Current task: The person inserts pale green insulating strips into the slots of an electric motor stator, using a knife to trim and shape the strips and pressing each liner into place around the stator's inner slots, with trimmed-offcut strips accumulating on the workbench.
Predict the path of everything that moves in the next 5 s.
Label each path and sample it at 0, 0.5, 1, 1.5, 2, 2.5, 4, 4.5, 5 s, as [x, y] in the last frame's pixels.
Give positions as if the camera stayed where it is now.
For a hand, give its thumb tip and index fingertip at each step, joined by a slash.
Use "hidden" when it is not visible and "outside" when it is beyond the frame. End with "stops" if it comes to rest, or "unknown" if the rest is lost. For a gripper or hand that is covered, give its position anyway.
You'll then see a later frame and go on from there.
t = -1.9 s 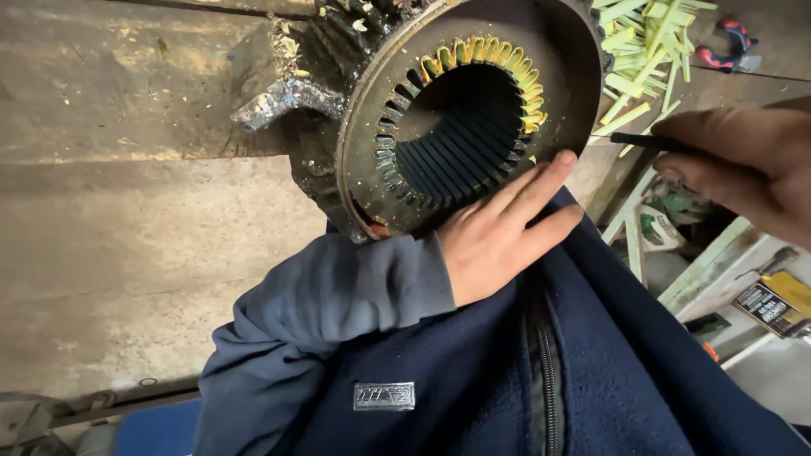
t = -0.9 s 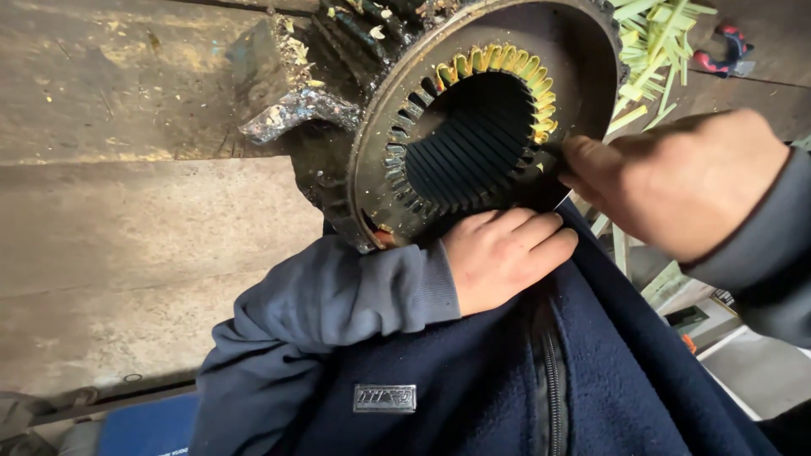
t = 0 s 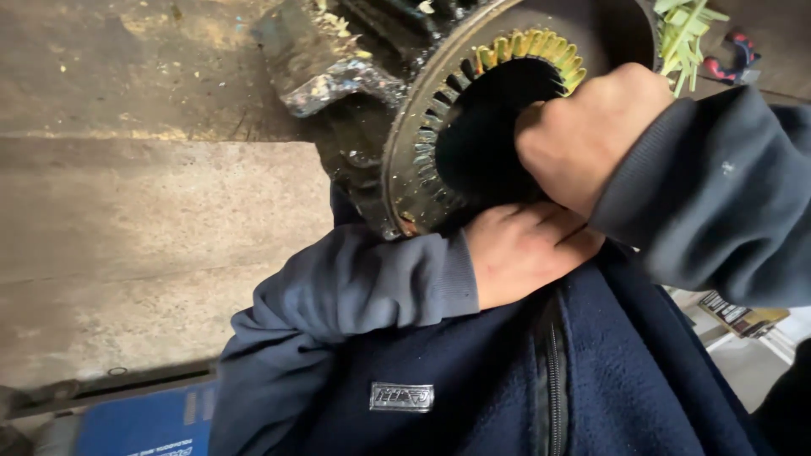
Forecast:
black-handled knife: [591, 147] [629, 155] [664, 162] [668, 130] [641, 136] [666, 137] [673, 120] [636, 151] [678, 98]
left hand: [567, 261]/[589, 241] [566, 258]/[586, 245] [560, 256]/[591, 222] [568, 243]/[591, 199] [576, 239]/[591, 214] [580, 240]/[594, 214] [586, 236]/[597, 215] [587, 234]/[601, 209] [611, 165]/[696, 124]
right hand: [552, 154]/[568, 147] [537, 149]/[526, 112] [719, 198]/[711, 163] [735, 153]/[715, 127] [775, 150]/[700, 131] [723, 169]/[714, 129] [735, 141]/[707, 113] [782, 170]/[740, 144] outside/[788, 71]

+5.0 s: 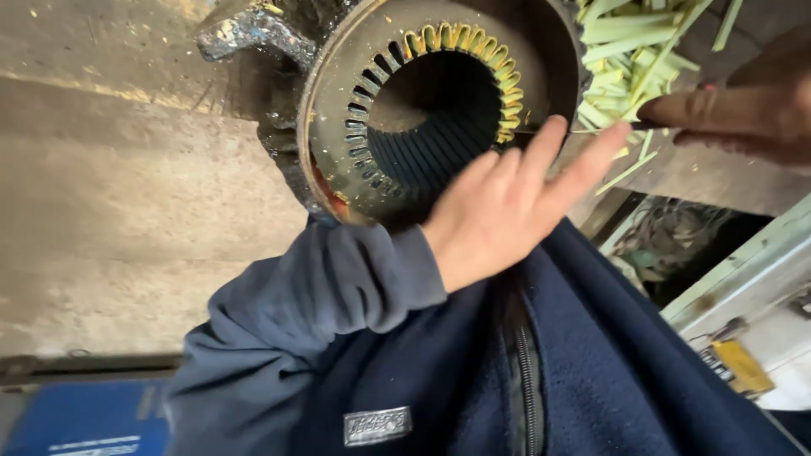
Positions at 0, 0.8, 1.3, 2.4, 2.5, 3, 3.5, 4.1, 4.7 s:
electric motor stator: [428, 104] [427, 115] [417, 108] [382, 143] [384, 142] [417, 141] [435, 104] stops
black-handled knife: [627, 127] [586, 99] [565, 189] hidden hidden [559, 120] [700, 216] [617, 189] [637, 231]
pale green insulating strip: [506, 134] [506, 134] [506, 134] [506, 134] [506, 134] [506, 134] [545, 166] [707, 148] hidden
left hand: [540, 173]/[610, 134] [580, 126]/[564, 112] [548, 166]/[534, 144] [473, 140]/[448, 129] [459, 117]/[450, 114] [463, 111]/[471, 90] [524, 175]/[530, 151] [688, 201]/[788, 164] [606, 247]/[632, 229]
right hand: [771, 136]/[726, 110] [607, 115]/[586, 92] [610, 217]/[639, 191] [490, 153]/[513, 152] [481, 143]/[492, 129] [769, 214]/[755, 196] [712, 246]/[720, 228] [624, 206]/[630, 198] [641, 237]/[650, 224]

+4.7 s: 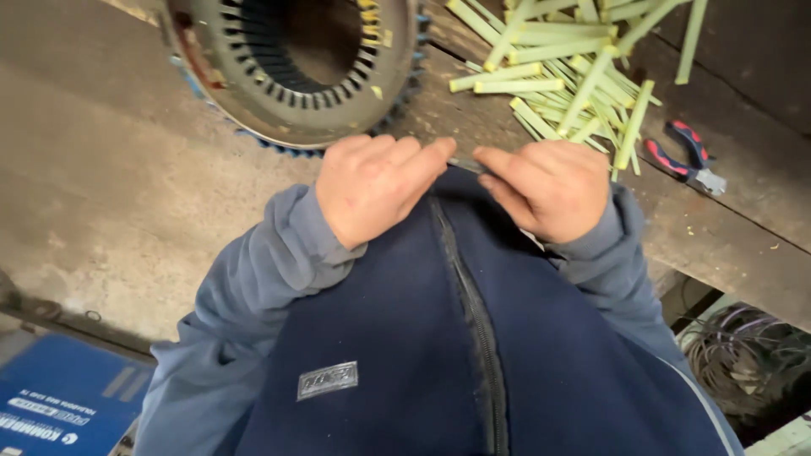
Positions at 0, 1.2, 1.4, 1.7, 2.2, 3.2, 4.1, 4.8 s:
electric motor stator: [302, 32] [302, 32] [302, 32] [302, 32] [302, 32] [314, 23] [321, 29] [310, 24]
black-handled knife: [474, 166] [396, 102] [397, 106] [397, 118] [379, 100] hidden hidden [424, 46]
left hand: [433, 170]/[449, 144] [365, 153]/[399, 65] [364, 153]/[397, 64] [365, 156]/[397, 75] [363, 157]/[395, 74] [361, 158]/[379, 147] [359, 173]/[377, 157] [360, 167]/[363, 143]
right hand: [485, 180]/[480, 153] [395, 169]/[390, 109] [394, 173]/[390, 112] [388, 187]/[387, 124] [381, 166]/[383, 113] [333, 37]/[353, 43] [322, 58]/[339, 52] [443, 75]/[436, 30]

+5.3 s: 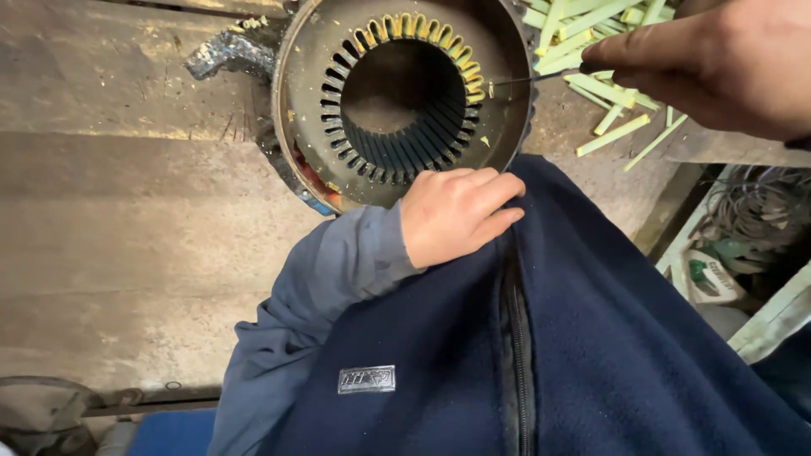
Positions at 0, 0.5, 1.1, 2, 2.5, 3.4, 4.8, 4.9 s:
black-handled knife: [577, 71] [586, 79] [576, 77] [567, 86] [566, 90] [533, 119] [577, 86] [577, 85]
left hand: [516, 217]/[515, 197] [518, 208]/[513, 189] [518, 212]/[507, 196] [522, 221]/[513, 205] [524, 229]/[517, 213] [527, 237]/[531, 218] [517, 220]/[519, 203] [518, 219]/[517, 202]
right hand: [627, 84]/[599, 56] [634, 93]/[601, 62] [663, 107]/[610, 76] [602, 103]/[588, 68] [597, 109]/[581, 68] [587, 158]/[562, 118] [615, 106]/[591, 70] [614, 105]/[591, 71]

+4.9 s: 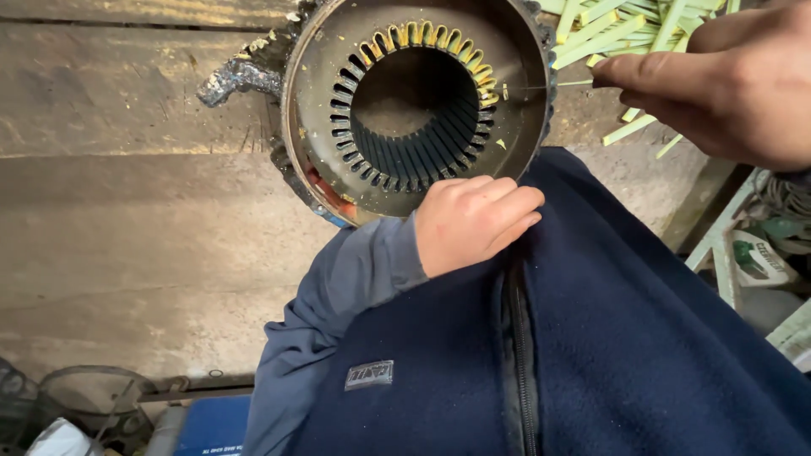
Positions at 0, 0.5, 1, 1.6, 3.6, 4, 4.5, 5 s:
electric motor stator: [411, 104] [411, 100] [414, 96] [413, 104] [421, 82] [403, 103] stops
black-handled knife: [593, 82] [594, 86] [588, 57] [560, 95] hidden [800, 119] [781, 71] [652, 137]
pale green insulating strip: [488, 100] [488, 100] [488, 100] [488, 100] hidden [532, 119] [746, 150] hidden
left hand: [533, 224]/[531, 207] [535, 224]/[535, 209] [534, 218]/[534, 205] [535, 223]/[536, 206] [531, 213]/[543, 207] [522, 194]/[508, 108] [701, 170]/[780, 128] [659, 213]/[708, 182]
right hand: [634, 102]/[607, 67] [638, 99]/[609, 67] [631, 64]/[595, 51] [620, 127]/[576, 87] unknown

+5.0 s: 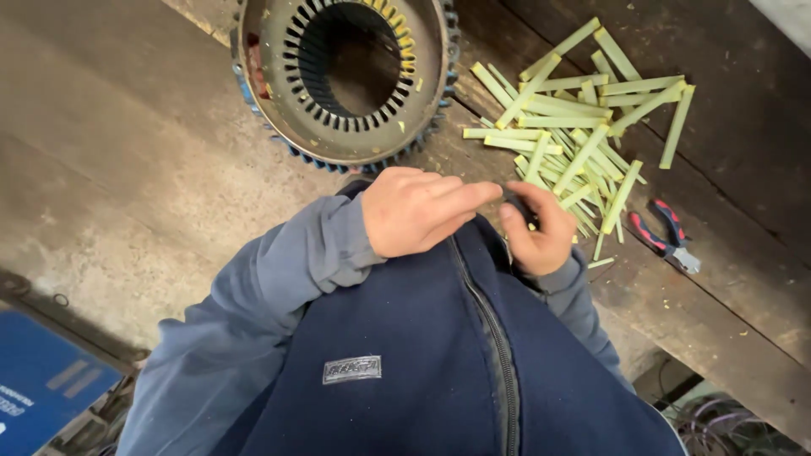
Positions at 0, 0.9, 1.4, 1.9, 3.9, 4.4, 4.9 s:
electric motor stator: [347, 61] [339, 55] [338, 25] outside hidden hidden hidden
black-handled knife: [517, 209] hidden hidden hidden [410, 31] [366, 54] [385, 74]
left hand: [470, 216]/[499, 188] [405, 66]/[420, 54] unknown
right hand: [513, 204]/[524, 182] [492, 40]/[464, 55] unknown

